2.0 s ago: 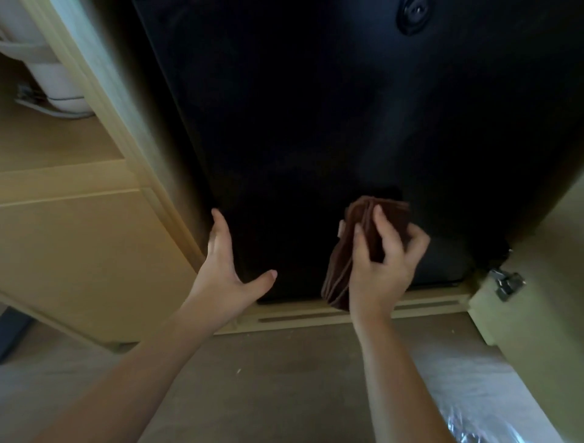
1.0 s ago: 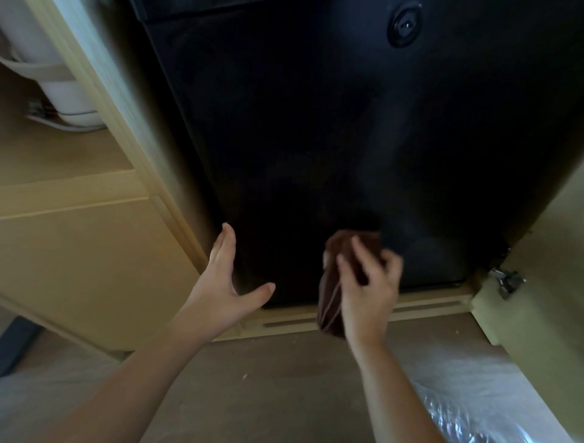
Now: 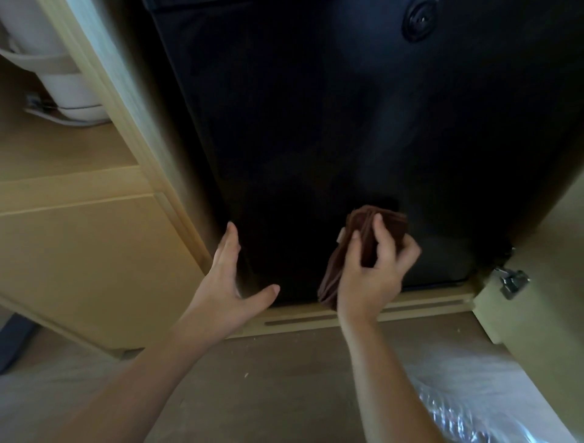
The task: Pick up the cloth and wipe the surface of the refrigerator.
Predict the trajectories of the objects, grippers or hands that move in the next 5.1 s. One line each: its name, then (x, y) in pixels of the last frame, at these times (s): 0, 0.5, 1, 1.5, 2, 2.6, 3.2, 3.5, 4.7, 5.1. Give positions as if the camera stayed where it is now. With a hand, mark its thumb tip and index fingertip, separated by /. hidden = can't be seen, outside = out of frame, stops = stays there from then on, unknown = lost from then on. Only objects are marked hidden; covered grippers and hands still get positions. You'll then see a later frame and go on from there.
folded brown cloth: (362, 245) (412, 261) (420, 296) (450, 301) (453, 283) (433, 302) (403, 319) (424, 306) (410, 318) (432, 258)
left hand: (278, 285)/(225, 216) (297, 282)/(232, 224) (322, 282)/(239, 227) (324, 276)/(239, 228) (324, 275)/(239, 227) (326, 277)/(241, 226) (325, 278)/(242, 225) (322, 281)/(241, 226) (305, 296)/(238, 231) (299, 294)/(235, 237)
right hand: (354, 234)/(372, 217) (398, 238)/(406, 210) (408, 287)/(414, 266) (451, 278)/(464, 265) (464, 261)/(485, 251) (453, 279)/(468, 272) (406, 293)/(425, 278) (434, 281)/(453, 269) (404, 289)/(425, 268) (438, 238)/(471, 228)

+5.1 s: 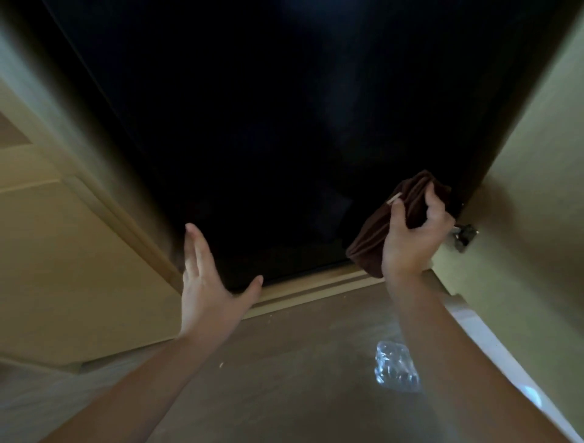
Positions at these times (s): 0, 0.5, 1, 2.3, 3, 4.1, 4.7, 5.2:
folded brown cloth: (392, 222) (359, 270) (306, 291) (332, 269) (326, 255) (250, 280) (236, 281) (227, 271)
left hand: (263, 275)/(182, 222) (265, 283)/(195, 225) (268, 284)/(195, 225) (252, 295)/(191, 227) (241, 296)/(189, 228) (202, 319)/(174, 263) (184, 315)/(179, 276) (190, 311)/(183, 272)
right hand: (396, 201)/(426, 187) (361, 246)/(386, 233) (311, 266)/(332, 250) (329, 254)/(355, 236) (322, 246)/(348, 225) (235, 286)/(244, 258) (224, 296)/(227, 267) (217, 278)/(222, 247)

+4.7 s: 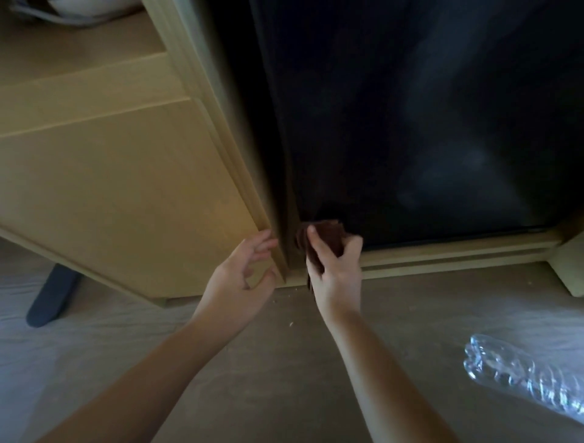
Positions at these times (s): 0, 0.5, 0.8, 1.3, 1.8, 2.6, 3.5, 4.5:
folded brown cloth: (321, 243) (318, 230) (313, 264) (363, 281) (401, 273) (383, 180) outside outside
left hand: (274, 270)/(275, 228) (279, 266)/(278, 225) (280, 269)/(277, 223) (313, 265)/(295, 216) (322, 259)/(290, 209) (306, 190)/(268, 123) outside outside
right hand: (306, 256)/(313, 227) (305, 237)/(315, 204) (300, 274)/(301, 249) (350, 270)/(348, 246) (391, 263)/(397, 241) (373, 165)/(390, 132) outside outside

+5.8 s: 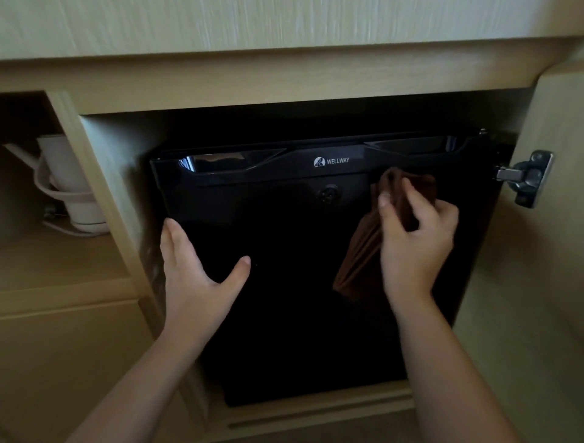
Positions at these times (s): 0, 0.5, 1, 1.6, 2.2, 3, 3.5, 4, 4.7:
folded brown cloth: (383, 230) (393, 221) (380, 232) (359, 262) (317, 292) (248, 281) (241, 351) (345, 284) (412, 293)
left hand: (248, 257)/(172, 212) (246, 266)/(174, 210) (247, 264)/(171, 210) (244, 266)/(169, 215) (239, 273)/(165, 218) (167, 303)/(145, 247) (194, 298)/(167, 253) (209, 305)/(178, 260) (240, 320)/(179, 260)
right hand: (381, 198)/(403, 179) (401, 178)/(422, 163) (379, 199)/(398, 177) (349, 245)/(361, 220) (305, 285)/(313, 260) (240, 279)/(242, 257) (235, 363)/(231, 344) (338, 262)/(354, 245) (418, 262)/(433, 248)

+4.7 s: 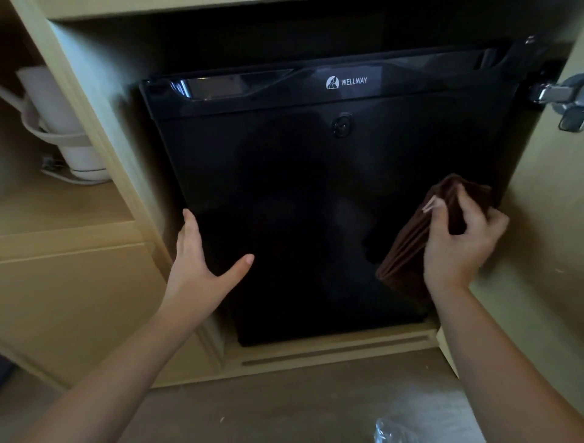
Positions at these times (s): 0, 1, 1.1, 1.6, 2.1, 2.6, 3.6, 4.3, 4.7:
folded brown cloth: (429, 236) (342, 258) (324, 264) (430, 280) (344, 300) (279, 322) (317, 330) (330, 286) hidden
left hand: (250, 260)/(184, 203) (254, 263)/(186, 206) (256, 270)/(191, 211) (252, 286)/(192, 222) (240, 287)/(194, 224) (240, 306)/(200, 243) (243, 302)/(225, 272) (189, 238)/(170, 208) unknown
right hand: (438, 202)/(455, 187) (335, 237)/(348, 224) (312, 249)/(324, 231) (431, 252)/(444, 242) (340, 280)/(352, 271) (270, 307)/(279, 292) (310, 296)/(318, 283) (305, 247)/(316, 230) unknown

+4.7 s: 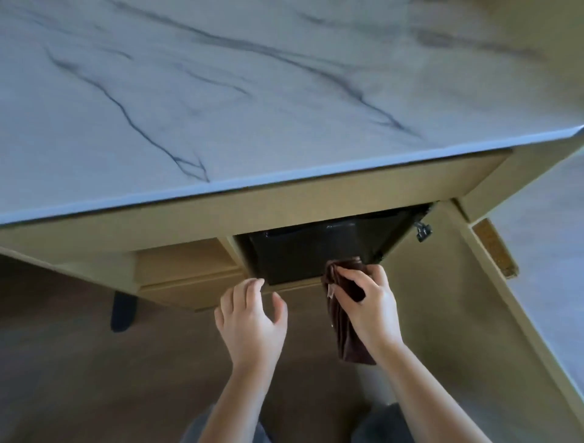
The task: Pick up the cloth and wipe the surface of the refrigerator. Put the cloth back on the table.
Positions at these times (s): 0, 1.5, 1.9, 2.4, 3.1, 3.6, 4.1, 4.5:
folded brown cloth: (348, 309) outside outside outside outside outside outside outside
left hand: (272, 299)/(262, 287) outside outside outside (72, 43)/(66, 7) outside outside outside
right hand: (332, 287)/(337, 270) outside (17, 31)/(6, 31) outside (131, 51)/(115, 13) outside outside outside

